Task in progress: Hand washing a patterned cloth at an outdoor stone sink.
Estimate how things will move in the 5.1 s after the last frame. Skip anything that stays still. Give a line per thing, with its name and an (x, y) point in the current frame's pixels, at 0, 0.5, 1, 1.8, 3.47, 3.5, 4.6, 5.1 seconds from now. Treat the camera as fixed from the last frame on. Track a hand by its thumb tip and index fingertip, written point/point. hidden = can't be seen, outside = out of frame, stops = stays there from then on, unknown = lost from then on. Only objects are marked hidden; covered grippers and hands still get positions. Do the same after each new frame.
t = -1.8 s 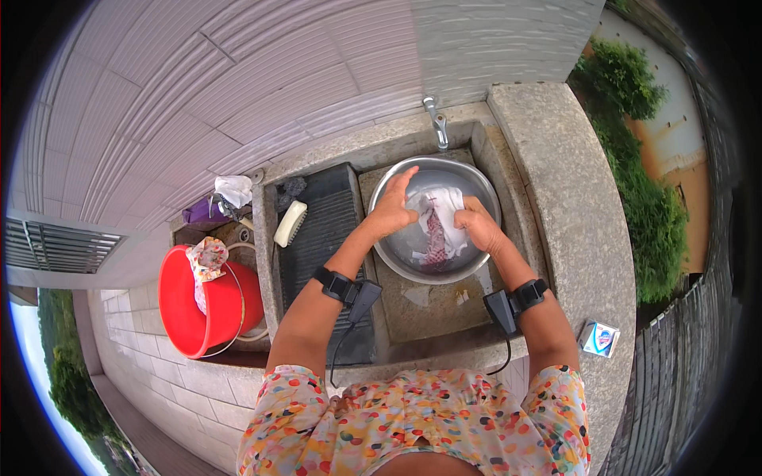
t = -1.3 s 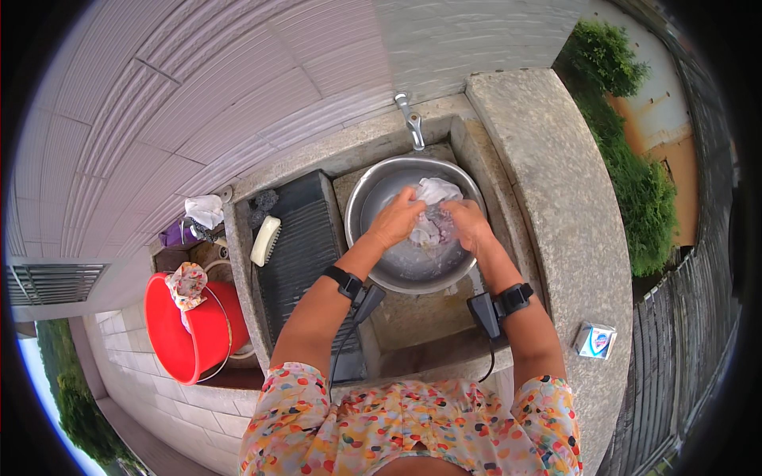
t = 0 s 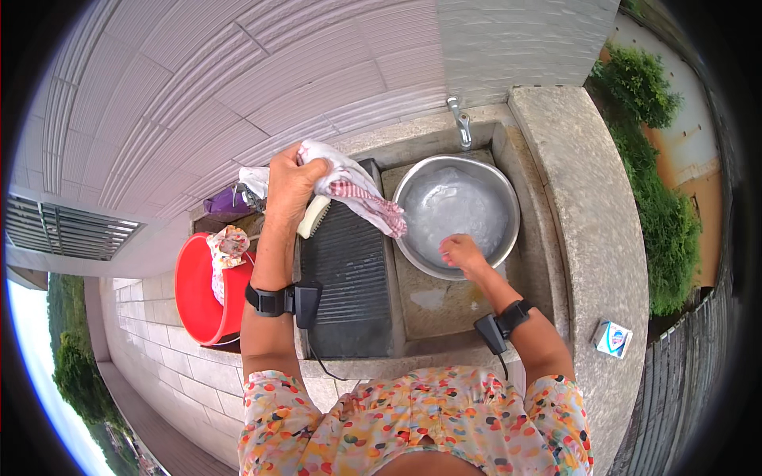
white cloth with red checked trim: (351, 188) (348, 252) (358, 264) (362, 274) (371, 294) (371, 293) (342, 270) (358, 277)
left hand: (329, 162)/(329, 154) (363, 308)/(348, 305) (370, 225)/(363, 209) (364, 232)/(352, 225) (373, 281)/(368, 280) (373, 279)/(368, 279) (329, 263)/(317, 240) (385, 336)/(386, 332)
right hand: (444, 242)/(440, 246) (389, 269)/(392, 266) (355, 311)/(376, 261) (359, 310)/(378, 264) (361, 309)/(369, 271) (361, 309)/(370, 271) (361, 308)/(378, 263) (391, 259)/(404, 232)

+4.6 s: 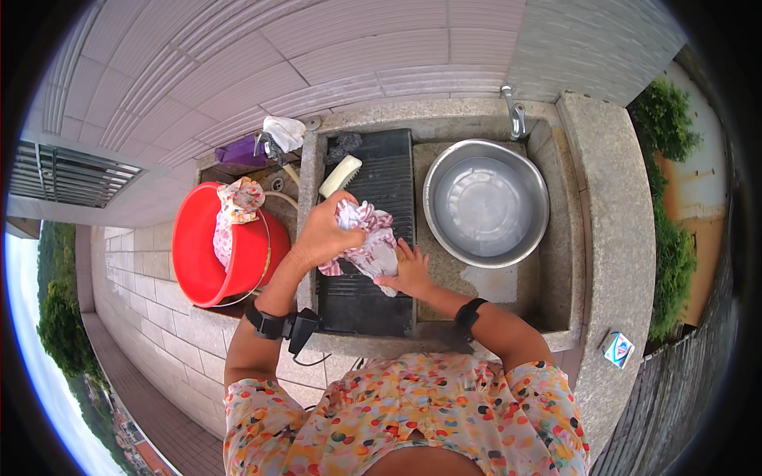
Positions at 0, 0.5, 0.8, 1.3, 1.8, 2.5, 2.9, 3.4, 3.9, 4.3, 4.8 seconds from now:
white cloth with red checked trim: (368, 240) (383, 250) (381, 246) (389, 258) (396, 255) (389, 264) (396, 271) (394, 263) (430, 215) (480, 177) (478, 210)
left hand: (365, 232)/(353, 205) (404, 316)/(405, 312) (369, 205)/(364, 199) (393, 259)/(387, 259) (398, 245)/(389, 239) (402, 270)/(389, 266) (398, 244)/(394, 246) (390, 212)/(388, 216) (430, 162)/(442, 178) (441, 138)/(451, 146) (458, 204)/(455, 202)
right hand: (377, 283)/(399, 238) (415, 236)/(432, 210) (382, 271)/(401, 232) (376, 290)/(398, 243) (378, 288)/(399, 242) (382, 282)/(388, 247) (375, 281)/(387, 246) (375, 277)/(398, 235) (417, 237)/(435, 206) (512, 200)/(515, 173) (506, 232)/(512, 209)

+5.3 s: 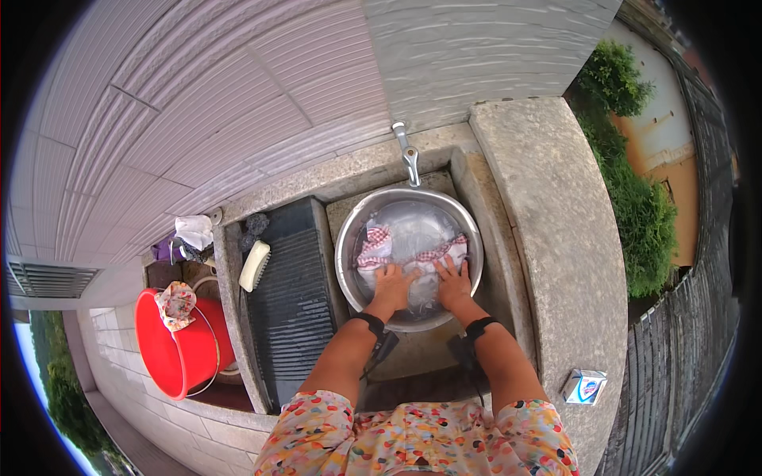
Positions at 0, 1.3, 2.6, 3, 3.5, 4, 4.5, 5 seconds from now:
white cloth with red checked trim: (413, 262) (401, 258) (399, 260) (420, 252) (412, 263) (420, 261) (417, 262) (299, 324)
left hand: (405, 293)/(416, 266) (371, 249)/(371, 235) (370, 254)/(368, 244) (379, 262)/(378, 256) (391, 251)/(397, 241) (390, 270)/(388, 244) (389, 275)/(398, 267) (270, 334)/(279, 314)
right hand: (435, 290)/(439, 273) (431, 246)/(429, 240) (415, 270)/(427, 250) (411, 257)/(435, 247) (418, 236)/(403, 239) (434, 271)/(439, 267) (432, 263)/(448, 262) (311, 285)/(299, 291)

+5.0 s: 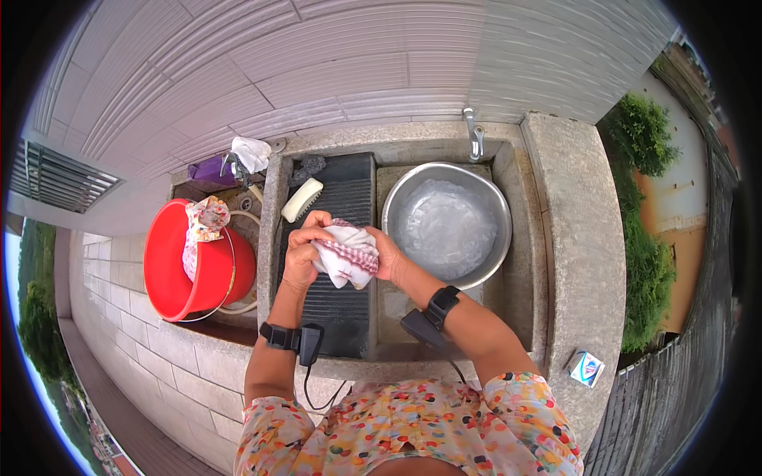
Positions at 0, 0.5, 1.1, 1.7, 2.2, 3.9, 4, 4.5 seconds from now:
white cloth with red checked trim: (346, 253) (341, 264) (332, 269) (331, 279) (336, 282) (332, 274) stops
left hand: (319, 253)/(336, 234) (338, 227)/(332, 224) (342, 282)/(340, 277) (338, 291)/(337, 283) (345, 285)/(345, 280) (406, 243)/(406, 256) (415, 228)/(414, 240) (431, 190)/(422, 198)
right hand: (360, 226)/(345, 230) (360, 224)/(373, 222) (345, 280)/(346, 274) (345, 285)/(345, 273) (346, 281)/(347, 279) (491, 227)/(486, 224) (492, 224)/(487, 221) (502, 218)/(497, 217)

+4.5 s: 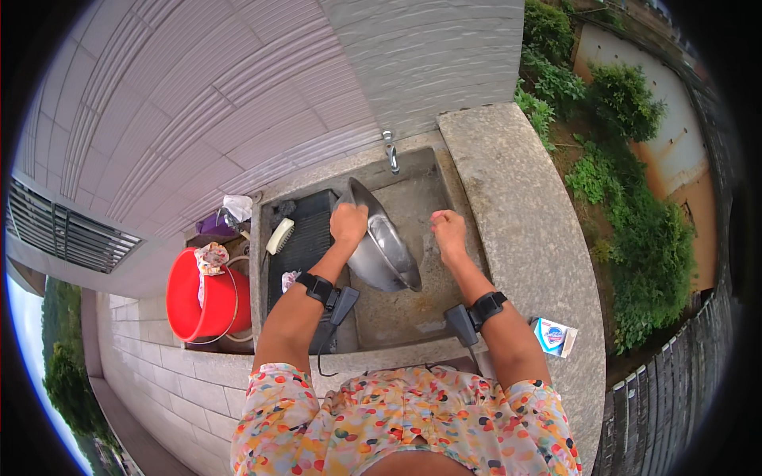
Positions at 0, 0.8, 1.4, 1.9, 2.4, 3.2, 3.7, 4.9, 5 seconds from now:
white cloth with red checked trim: (290, 282) (290, 282) (290, 282) (290, 282) (306, 290) (311, 262) (367, 245) (375, 250) (370, 245)
round stainless steel basin: (381, 242) (382, 230) (403, 233) (392, 224) stops
left hand: (359, 205)/(357, 213) (343, 229)/(346, 234) (367, 263)/(369, 272) (365, 265)/(369, 271) (298, 286)/(285, 285) (296, 253)/(303, 248) (347, 224)/(354, 232) (351, 244)/(360, 228) (342, 240)/(354, 220)
right hand: (436, 214)/(432, 214) (403, 183)/(398, 169) (431, 176)/(427, 151) (412, 257)/(415, 248) (402, 296)/(410, 293) (370, 273)/(382, 278) (365, 240)/(372, 238) (383, 243)/(387, 221) (384, 240)/(389, 219)

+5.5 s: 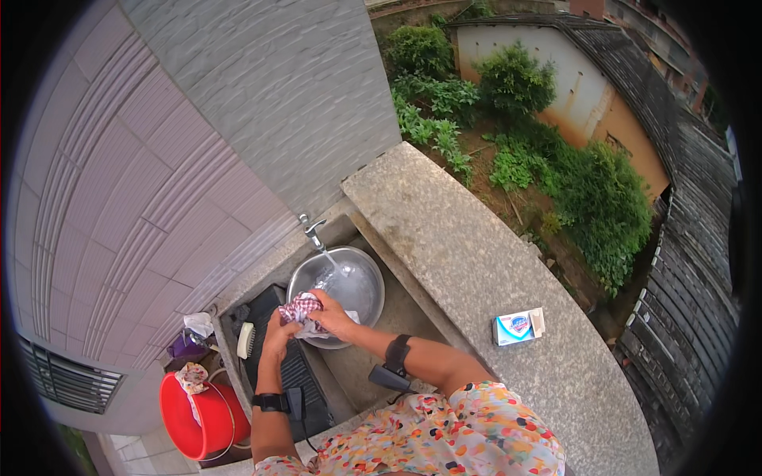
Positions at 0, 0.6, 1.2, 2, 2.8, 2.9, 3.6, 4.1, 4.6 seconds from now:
white cloth with red checked trim: (305, 313) (307, 298) (310, 300) (305, 276) (314, 312) (316, 313) (337, 300) (334, 299) (325, 298)
left hand: (299, 324)/(293, 307) (289, 283)/(281, 284) (284, 287)/(285, 288) (328, 313)/(319, 292) (302, 286)/(309, 289) (304, 287)/(312, 289) (314, 296)/(319, 296) (335, 295)/(329, 284) (310, 297)/(312, 286)
right hand: (308, 310)/(304, 292) (314, 286)/(309, 270) (323, 280)/(317, 278) (305, 251)/(299, 253) (321, 284)/(322, 305) (315, 300)/(319, 307) (333, 274)/(335, 275) (331, 280)/(337, 282) (331, 285)/(337, 285)

